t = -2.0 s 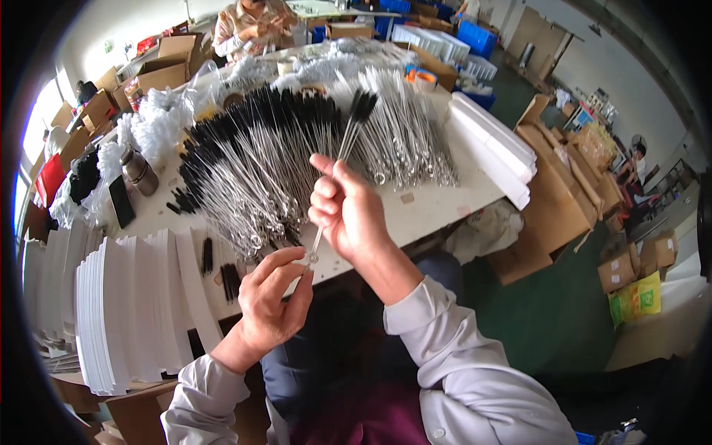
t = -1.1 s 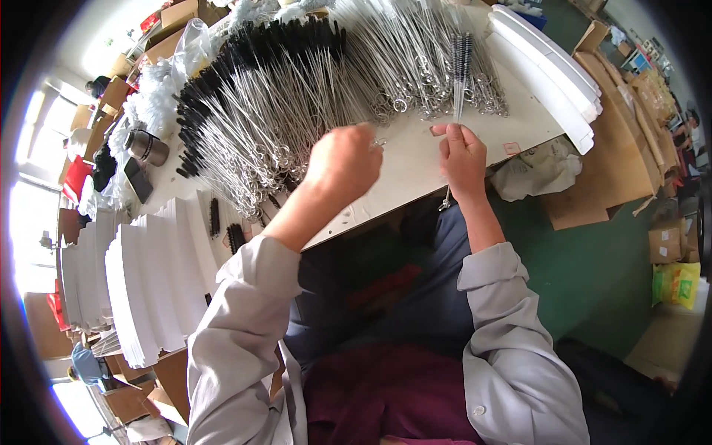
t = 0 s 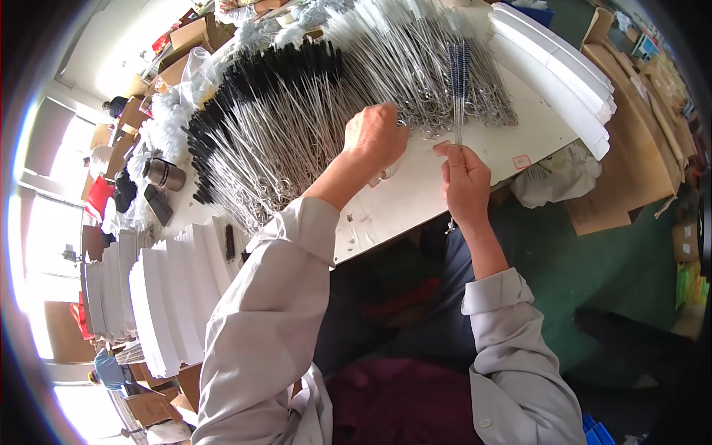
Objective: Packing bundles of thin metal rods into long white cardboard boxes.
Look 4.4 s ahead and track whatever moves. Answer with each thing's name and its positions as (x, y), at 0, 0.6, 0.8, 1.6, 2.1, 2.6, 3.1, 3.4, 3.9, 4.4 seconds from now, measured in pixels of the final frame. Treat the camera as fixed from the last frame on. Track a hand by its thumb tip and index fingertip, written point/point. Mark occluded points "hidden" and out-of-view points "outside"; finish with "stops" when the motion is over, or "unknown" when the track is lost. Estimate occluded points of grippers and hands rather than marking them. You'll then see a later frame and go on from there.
bundle of black-bristled wire brushes: (458, 131) (460, 132) (458, 135) (406, 86) (411, 83) (363, 193) (365, 242) (364, 254) (359, 267) (353, 286)
bundle of white-bristled wire brushes: hidden hidden (369, 68) (355, 74) (281, 96) (342, 218) (355, 251) (360, 255) (355, 267) (349, 287)
long white cardboard box: (217, 254) (217, 254) (217, 254) (217, 254) (217, 254) (217, 254) (217, 254) (217, 254) (227, 271) (226, 271)
left hand: (404, 131)/(389, 123) (390, 122)/(384, 126) (375, 103)/(372, 106) (369, 109)/(370, 101) (182, 86)/(206, 76) (229, 141)/(253, 146) (275, 194)/(279, 199) (297, 244)/(299, 236) (262, 299)/(238, 304) (240, 308)/(243, 305)
right hand: (452, 147)/(435, 156) (452, 148)/(436, 158) (453, 145)/(436, 156) (398, 78)/(386, 88) (402, 78)/(389, 90) (369, 195)/(353, 222) (377, 258)/(368, 271) (376, 271)/(365, 270) (371, 282)/(364, 279) (361, 297)/(361, 301)

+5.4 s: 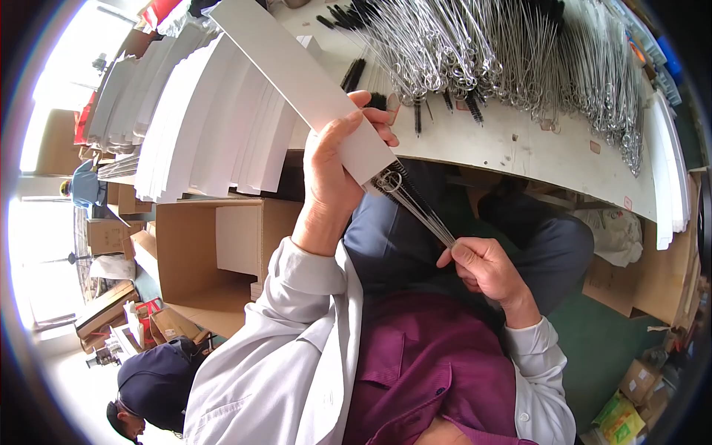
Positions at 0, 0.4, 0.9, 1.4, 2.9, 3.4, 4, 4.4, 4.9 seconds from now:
bundle of black-bristled wire brushes: (436, 226) (438, 214) hidden hidden (468, 206) (465, 207) (464, 213) (464, 217) hidden
bundle of white-bristled wire brushes: (429, 226) (433, 216) hidden hidden (461, 221) (459, 224) (456, 222) stops
long white cardboard box: (309, 91) (323, 99) (353, 121) (383, 198) (378, 245) (376, 246) (378, 245) (387, 241) (396, 240)
left hand: (351, 112)/(363, 95) (369, 116)/(394, 120) (405, 143)/(430, 148) (430, 256)/(452, 215) (427, 244)/(420, 216) (424, 246)/(422, 217) (425, 247)/(421, 221) (428, 244)/(418, 215) (428, 243)/(418, 214)
right hand: (454, 246)/(443, 267) (448, 226)/(437, 246) (448, 194)/(441, 204) (472, 233)/(471, 240) (480, 205)/(472, 206) (471, 209)/(468, 205) (451, 216)/(458, 211) (459, 224)/(466, 204) (450, 237)/(462, 209)

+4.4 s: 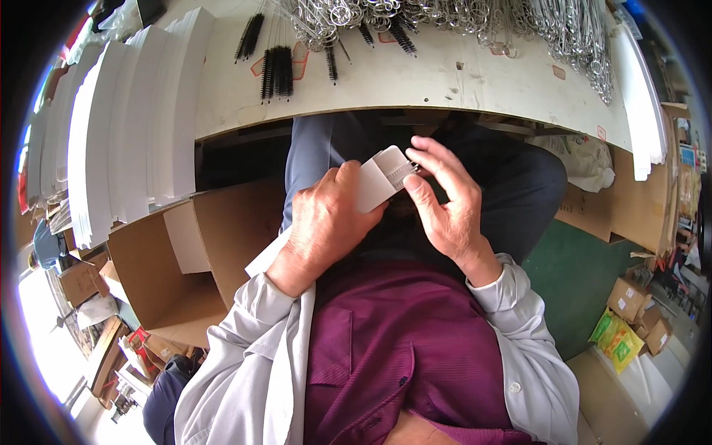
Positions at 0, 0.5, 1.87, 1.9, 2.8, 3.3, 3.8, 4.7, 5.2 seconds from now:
long white cardboard box: (328, 211) (336, 209) (357, 205) (357, 205) (365, 201) (367, 200) (368, 200) (362, 193) (339, 216)
left hand: (376, 203)/(357, 173) (375, 203)/(356, 173) (394, 207)/(378, 156) (396, 206)/(381, 155) (391, 206)/(377, 159) (388, 206)/(374, 168) (386, 207)/(375, 171) (381, 197)/(367, 161) (347, 227)/(334, 204)
right hand: (405, 178)/(410, 152) (398, 193)/(406, 159) (407, 184)/(398, 166) (407, 184)/(399, 166) (393, 185)/(391, 179) (391, 178)/(394, 182) (396, 174)/(397, 186) (376, 194)/(377, 160) (412, 148)/(406, 122)

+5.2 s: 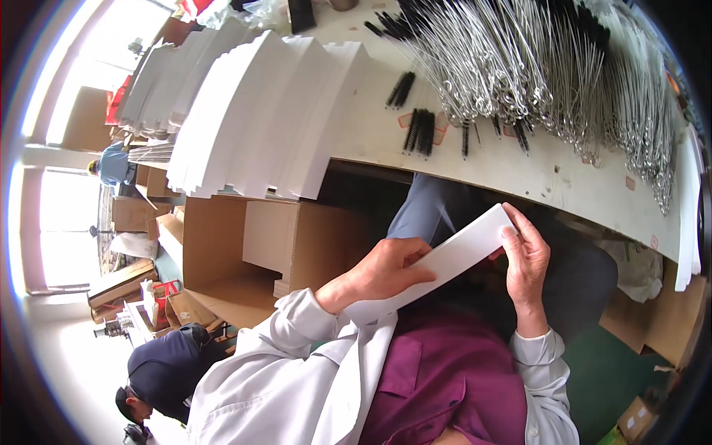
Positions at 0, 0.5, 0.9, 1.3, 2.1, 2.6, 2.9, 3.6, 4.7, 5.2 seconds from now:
long white cardboard box: (436, 265) (302, 119) (295, 94) (313, 79) hidden hidden hidden hidden hidden hidden
long white cardboard box: hidden hidden hidden hidden (691, 213) (691, 213) (686, 216) (658, 164) (468, 223) (452, 227)
left hand: (434, 276)/(429, 254) (310, 130)/(300, 119) (296, 98)/(283, 93) (348, 131)/(336, 109) (456, 222)/(465, 218) (459, 219)/(467, 215) (464, 219)/(469, 215) (490, 250)/(501, 244) (480, 243)/(510, 206) (475, 246)/(501, 209)
right hand: (505, 228)/(506, 204) (540, 165)/(539, 159) (535, 166)/(534, 160) (535, 167)/(535, 163) (673, 268)/(686, 262) (675, 269)/(688, 262) (670, 270)/(684, 267) (627, 279)/(655, 253) (535, 257)/(556, 235) (516, 251)/(528, 236)

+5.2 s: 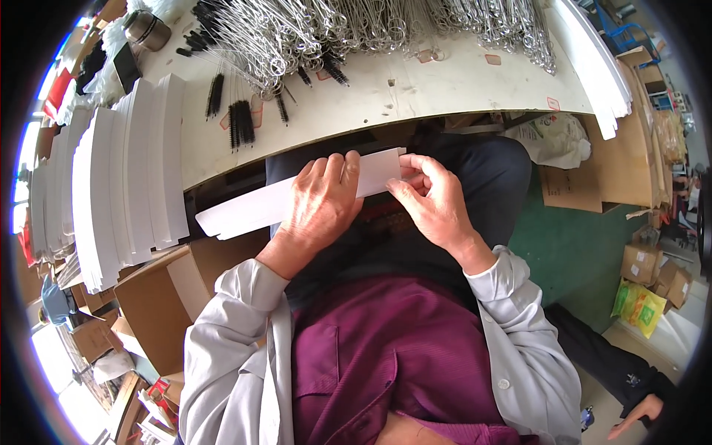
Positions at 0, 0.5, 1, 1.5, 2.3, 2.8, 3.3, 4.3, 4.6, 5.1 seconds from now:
long white cardboard box: (309, 195) (308, 197) (310, 195) (324, 194) (340, 163) (341, 116) (342, 116) (354, 122) (356, 119) (361, 148)
left hand: (351, 200)/(354, 152) (356, 203)/(361, 159) (359, 199)/(362, 158) (358, 204)/(356, 158) (346, 186)/(341, 133) (351, 141)/(340, 91) (359, 128)/(347, 90) (292, 163)/(300, 123) (294, 166)/(297, 125) (303, 183)/(310, 147)
right hand: (390, 183)/(398, 162) (398, 175)/(392, 176) (386, 203)/(385, 151) (389, 192)/(378, 150) (389, 174)/(373, 129) (406, 123)/(394, 82) (408, 116)/(391, 84) (434, 117)/(419, 78) (432, 117)/(423, 76) (389, 144)/(373, 113)

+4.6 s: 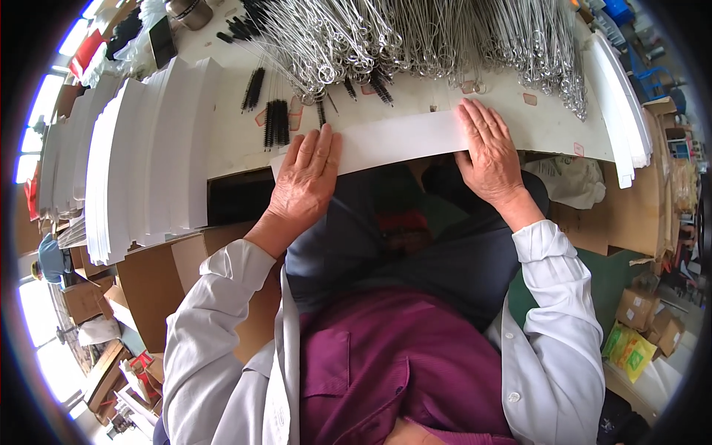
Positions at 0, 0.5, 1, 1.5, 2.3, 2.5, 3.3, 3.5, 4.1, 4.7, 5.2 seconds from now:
long white cardboard box: (392, 138) (394, 167) (376, 169) (366, 187) (355, 211) (363, 220) (366, 231) (365, 233) (363, 232) (367, 234) (368, 237)
left hand: (323, 173)/(334, 134) (331, 192)/(344, 159) (297, 204)/(301, 177) (287, 223)/(290, 189) (365, 234)/(349, 186) (370, 241)/(358, 194) (374, 245)/(372, 200) (377, 243)/(372, 209) (379, 241)/(360, 202) (380, 243)/(367, 210) (381, 245)/(369, 212)
right hand: (463, 146)/(461, 105) (420, 168)/(410, 136) (417, 162)/(411, 144) (432, 173)/(423, 150) (395, 217)/(402, 192) (388, 222)/(393, 202) (382, 232)/(384, 231) (381, 232)/(382, 218) (375, 232)/(374, 213) (379, 220)/(379, 219) (382, 216)/(383, 224)

